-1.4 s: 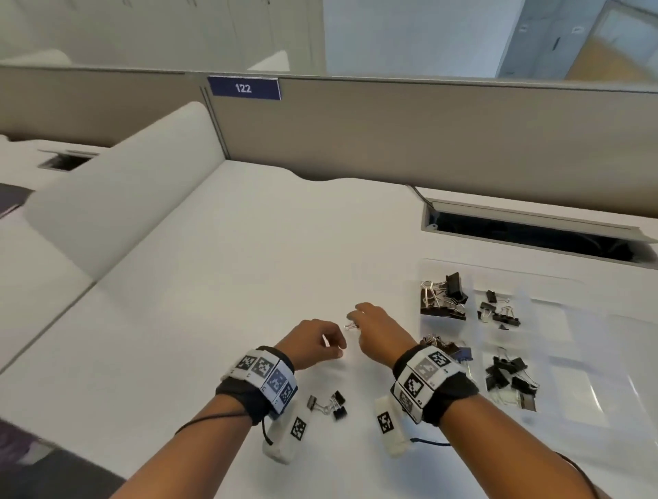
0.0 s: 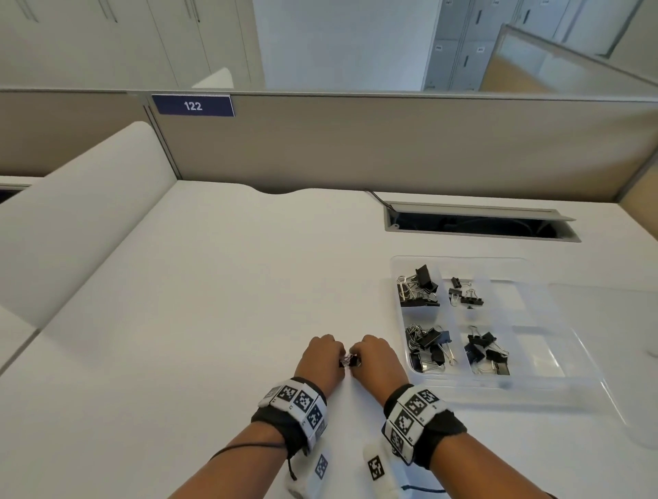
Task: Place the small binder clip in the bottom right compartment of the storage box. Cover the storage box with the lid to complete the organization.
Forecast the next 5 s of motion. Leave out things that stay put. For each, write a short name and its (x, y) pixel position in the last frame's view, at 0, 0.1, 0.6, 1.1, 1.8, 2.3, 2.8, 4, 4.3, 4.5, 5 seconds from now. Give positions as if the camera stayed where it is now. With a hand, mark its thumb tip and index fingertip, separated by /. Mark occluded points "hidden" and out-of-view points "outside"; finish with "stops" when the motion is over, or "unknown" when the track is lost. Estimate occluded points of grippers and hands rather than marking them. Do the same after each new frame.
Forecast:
bunch of small black binder clips: (350, 360) (347, 360) (341, 343) (342, 344) (344, 335) (442, 302) (557, 360) stops
clear plastic lid with orange dot: (617, 355) (617, 355) (617, 355) (617, 355) (617, 355) (617, 355) (617, 355) outside outside (574, 285) (553, 296)
left hand: (334, 356)/(341, 352) (333, 353)/(340, 349) (332, 344)/(337, 342) (330, 336)/(337, 337) (338, 340)/(341, 336) (434, 311)/(438, 301) (535, 334)/(541, 324) (461, 254)/(457, 240) (415, 234)/(391, 220) (394, 250)/(394, 242) (411, 302)/(402, 287)
right hand: (358, 359)/(352, 361) (356, 356)/(351, 355) (354, 349)/(352, 346) (353, 345)/(352, 341) (353, 338)/(345, 333) (449, 308)/(442, 300) (586, 346)/(559, 329) outside (627, 250)/(610, 219) (586, 265)/(574, 238) (570, 302)/(571, 283)

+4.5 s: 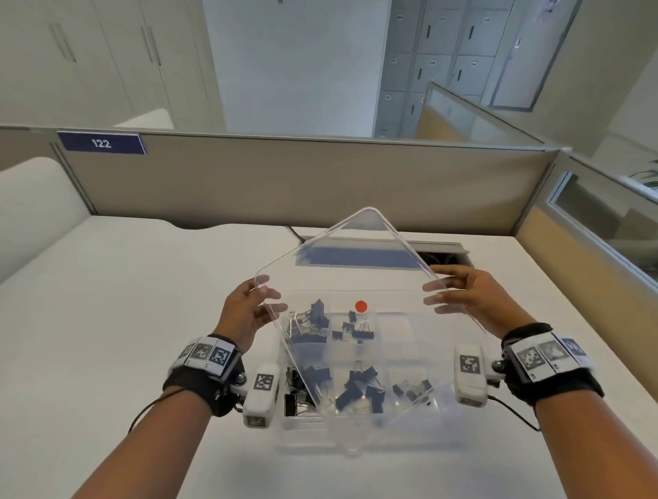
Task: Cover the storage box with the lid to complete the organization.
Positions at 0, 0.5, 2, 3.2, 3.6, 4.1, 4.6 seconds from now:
clear plastic lid with orange dot: (362, 321) (362, 329) (358, 355) stops
left hand: (265, 287)/(268, 278) (285, 340)/(279, 323) (280, 363)/(288, 343) (286, 359)/(288, 343) (292, 372)/(290, 347) (290, 389)/(289, 350) (284, 406)/(288, 354)
right hand: (435, 297)/(428, 272) (440, 333)/(447, 314) (439, 351)/(437, 342) (445, 362)/(437, 353) (445, 359)/(439, 353) (451, 368)/(442, 360) (452, 376)/(443, 367)

